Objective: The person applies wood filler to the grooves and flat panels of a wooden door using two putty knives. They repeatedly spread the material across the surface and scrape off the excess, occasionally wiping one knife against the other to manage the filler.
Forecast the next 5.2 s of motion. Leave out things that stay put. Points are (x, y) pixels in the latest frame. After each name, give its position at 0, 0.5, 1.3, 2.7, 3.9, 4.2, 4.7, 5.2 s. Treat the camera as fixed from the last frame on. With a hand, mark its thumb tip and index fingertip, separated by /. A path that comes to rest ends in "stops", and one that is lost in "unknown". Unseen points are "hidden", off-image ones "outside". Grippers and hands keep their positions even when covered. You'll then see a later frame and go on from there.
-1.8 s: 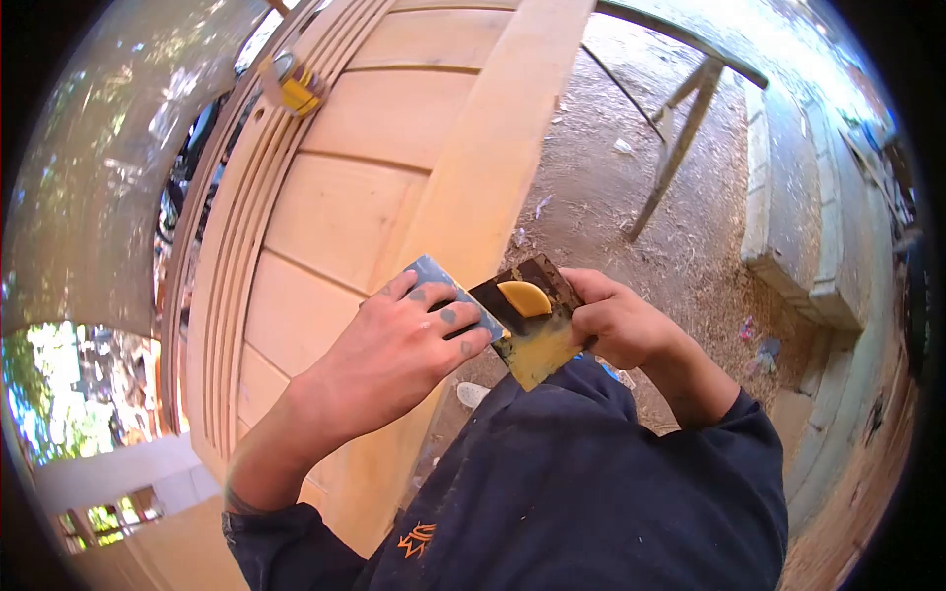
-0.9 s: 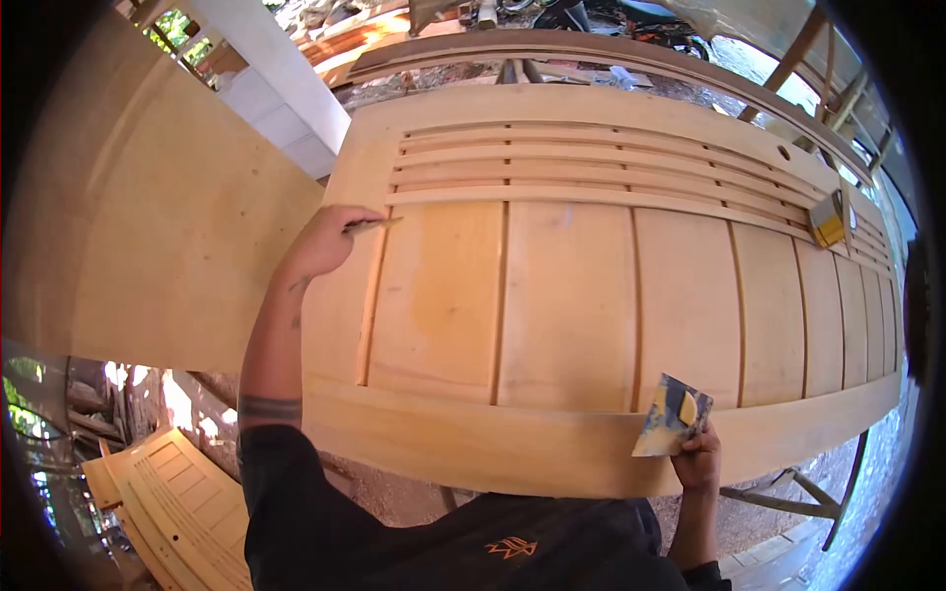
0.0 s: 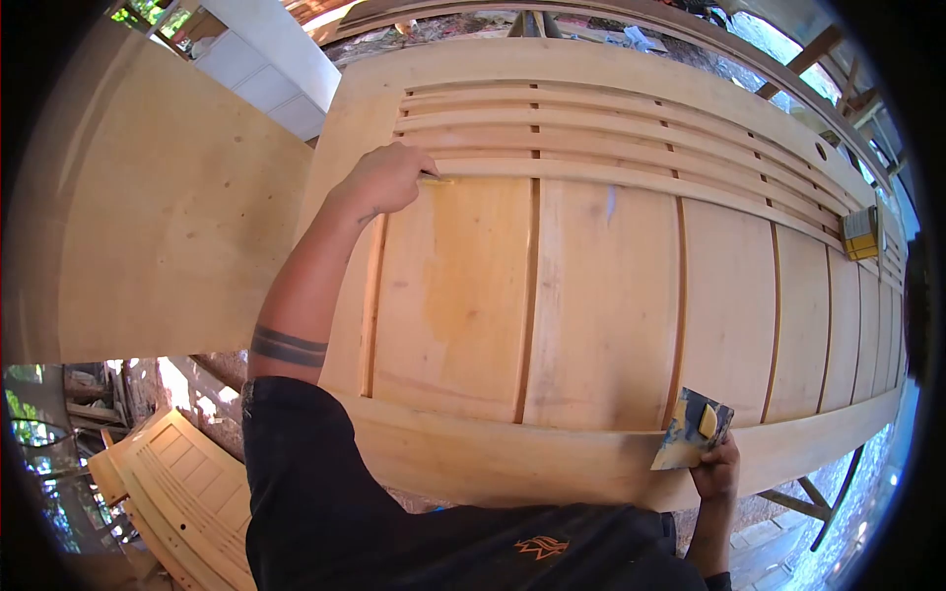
dark steel putty blade: (424, 174) (434, 192) (417, 270) (584, 397) (571, 368) (630, 428) (451, 209) (451, 171)
wide putty blade with lump of yellow filler: (693, 430) (695, 435) (696, 439) (646, 410) (668, 393) (658, 390) (697, 408) (713, 427)
left hand: (403, 179)/(428, 174) (411, 210)/(434, 195) (409, 290)/(421, 242) (544, 426)/(608, 395) (551, 394)/(581, 379) (612, 476)/(643, 454) (428, 235)/(481, 210) (426, 173)/(445, 169)
right hand: (710, 456)/(704, 413) (711, 463)/(705, 420) (712, 466)/(708, 421) (663, 441)/(662, 389) (692, 422)/(684, 364) (673, 427)/(668, 371) (715, 440)/(712, 388) (724, 457)/(727, 415)

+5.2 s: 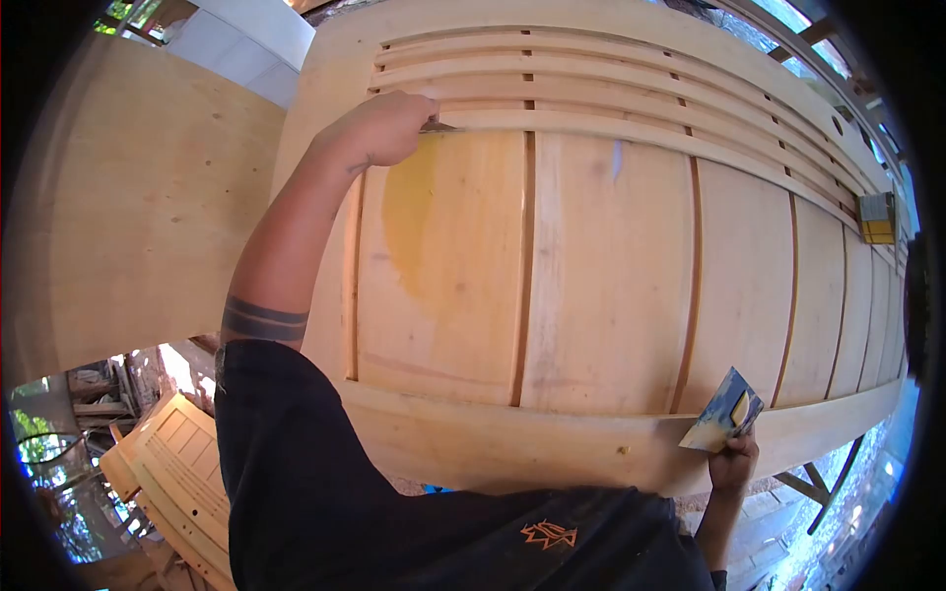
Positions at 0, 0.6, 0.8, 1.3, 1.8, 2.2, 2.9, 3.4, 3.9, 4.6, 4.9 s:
dark steel putty blade: (432, 127) (423, 267) (423, 383) (404, 136) (406, 133) (410, 225) (396, 131) (403, 125) (399, 254) (374, 193) (401, 216)
left hand: (401, 130)/(425, 125) (394, 275)/(418, 264) (393, 376)/(421, 361) (377, 137)/(400, 133) (380, 145)/(404, 134) (387, 243)/(411, 221) (371, 134)/(395, 126) (376, 130)/(400, 120) (368, 265)/(397, 251) (352, 213)/(387, 188) (373, 231)/(400, 213)

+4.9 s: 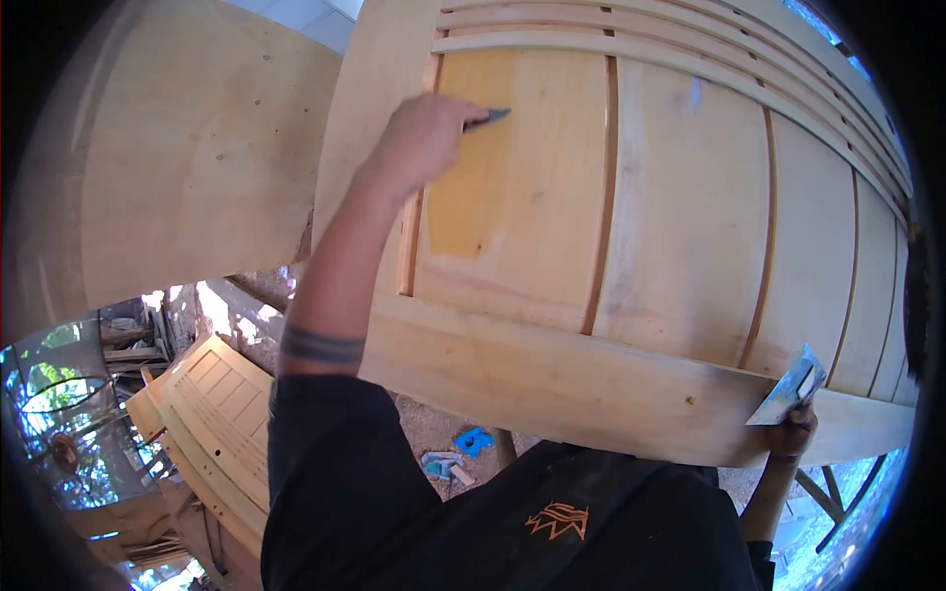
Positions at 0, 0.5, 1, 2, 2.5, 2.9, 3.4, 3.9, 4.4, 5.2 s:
dark steel putty blade: (479, 118) (475, 98) (462, 173) (469, 290) (513, 123) (520, 325) (491, 120) (502, 204) (520, 297) (476, 65)
left hand: (448, 130)/(477, 116) (439, 115)/(484, 92) (439, 188)/(471, 162) (444, 315)/(479, 279) (480, 143)/(520, 127) (488, 323)/(534, 296) (459, 125)/(498, 123) (465, 212)/(511, 202) (482, 294)/(529, 284) (451, 71)/(482, 70)

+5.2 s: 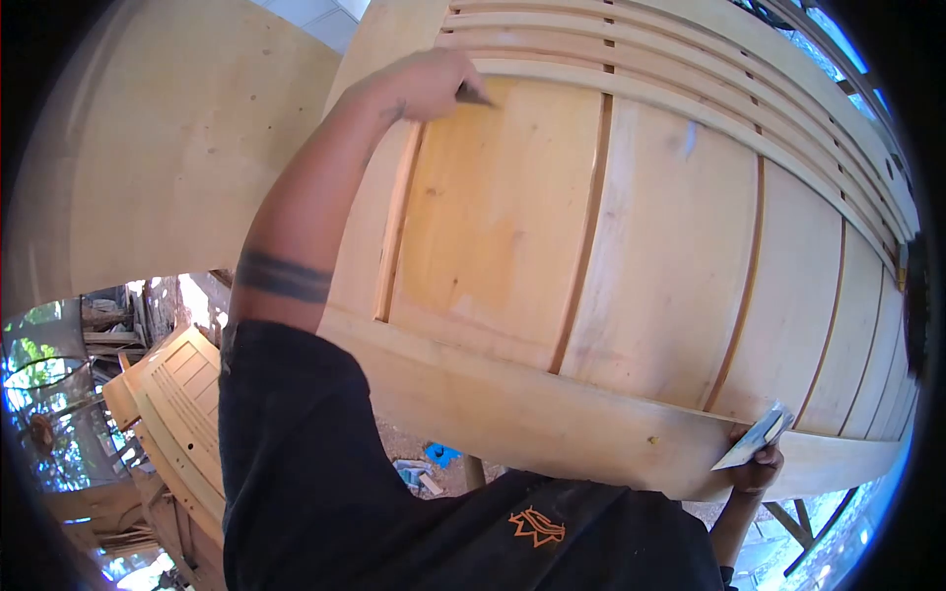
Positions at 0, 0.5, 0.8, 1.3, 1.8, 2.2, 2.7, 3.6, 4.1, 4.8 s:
dark steel putty blade: (469, 95) (482, 63) (487, 60) (448, 249) (398, 198) (357, 125) (394, 126) (350, 112) (584, 430) (711, 554)
wide putty blade with lump of yellow filler: (755, 437) (754, 438) (754, 439) (753, 435) (754, 430) (751, 431) (753, 431) (752, 435) (730, 446) (745, 511)
left hand: (442, 99)/(475, 100) (448, 62)/(480, 62) (464, 57)/(491, 57) (412, 255)/(447, 247) (400, 220)/(413, 192) (361, 116)/(356, 102) (386, 115)/(384, 97) (348, 106)/(354, 85) (553, 453)/(559, 401) (689, 564)/(710, 582)
right hand: (760, 461)/(764, 412) (760, 462)/(765, 411) (760, 462)/(765, 412) (761, 458)/(766, 413) (759, 461)/(767, 413) (758, 460)/(767, 411) (759, 462)/(765, 411) (758, 461)/(767, 410) (749, 469)/(747, 415) (749, 534)/(762, 490)

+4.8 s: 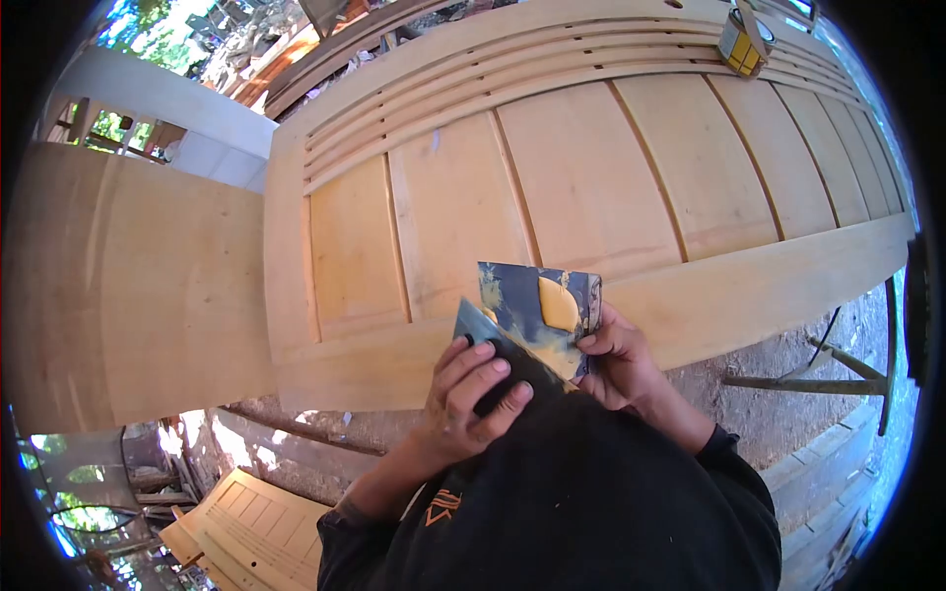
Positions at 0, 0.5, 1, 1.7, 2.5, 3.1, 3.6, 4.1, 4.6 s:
dark steel putty blade: (506, 359) (443, 337) (538, 391) (383, 386) (361, 308) (339, 260) (354, 308) (273, 223) (274, 364)
wide putty blade with lump of yellow filler: (540, 315) (573, 318) (571, 329) (584, 330) (585, 326) (571, 310) (571, 321) (562, 319) (572, 293)
left hand: (516, 391)/(526, 389) (446, 372)/(431, 324) (530, 428)/(539, 417) (395, 403)/(383, 375) (350, 303)/(354, 299) (345, 278)/(343, 269) (343, 300)/(344, 288) (280, 243)/(280, 233) (259, 365)/(261, 352)
right hand: (582, 339)/(555, 291) (614, 338)/(587, 290) (607, 354)/(581, 312) (619, 348)/(595, 305) (597, 346)/(601, 299) (589, 329)/(581, 283) (591, 344)/(586, 296) (579, 336)/(576, 291) (577, 304)/(574, 260)

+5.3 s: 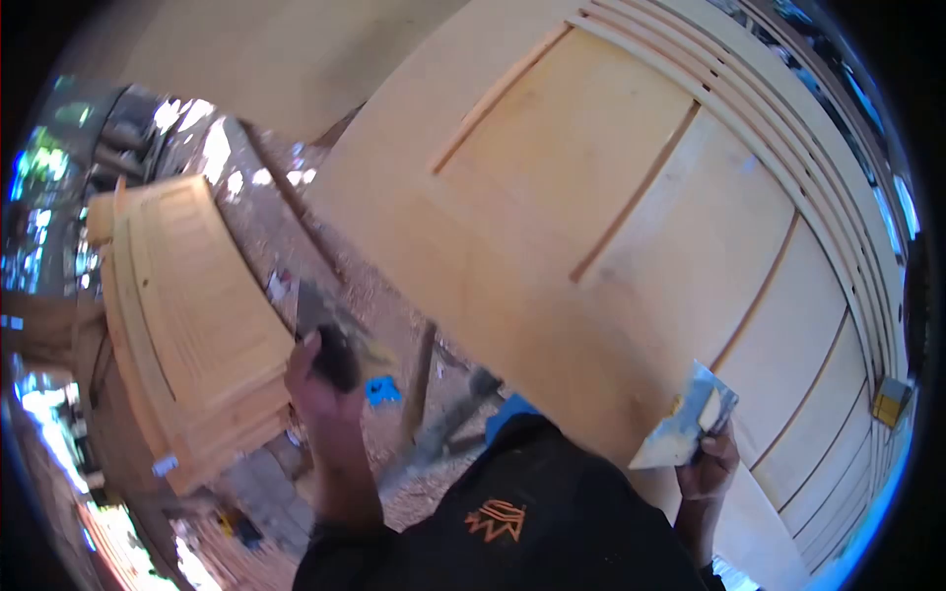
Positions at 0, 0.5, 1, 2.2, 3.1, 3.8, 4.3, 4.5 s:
dark steel putty blade: (336, 338) (402, 567) (443, 581) (230, 488) (180, 221) (337, 29) (508, 147) (549, 221)
wide putty blade with lump of yellow filler: (687, 418) (705, 525) (616, 564) (255, 450) (228, 249) (356, 71) (413, 255) (405, 263)
left hand: (305, 327)/(315, 296) (394, 572)/(395, 566) (434, 586)/(434, 580) (220, 493)/(221, 475) (174, 233)/(180, 229) (311, 39)/(332, 46) (505, 107)/(518, 156) (547, 184)/(558, 231)
right hand: (708, 439)/(709, 384) (717, 547)/(725, 511) (636, 579)/(629, 548) (269, 461)/(260, 441) (225, 277)/(239, 250) (335, 97)/(374, 76) (374, 252)/(413, 282) (366, 259)/(398, 290)

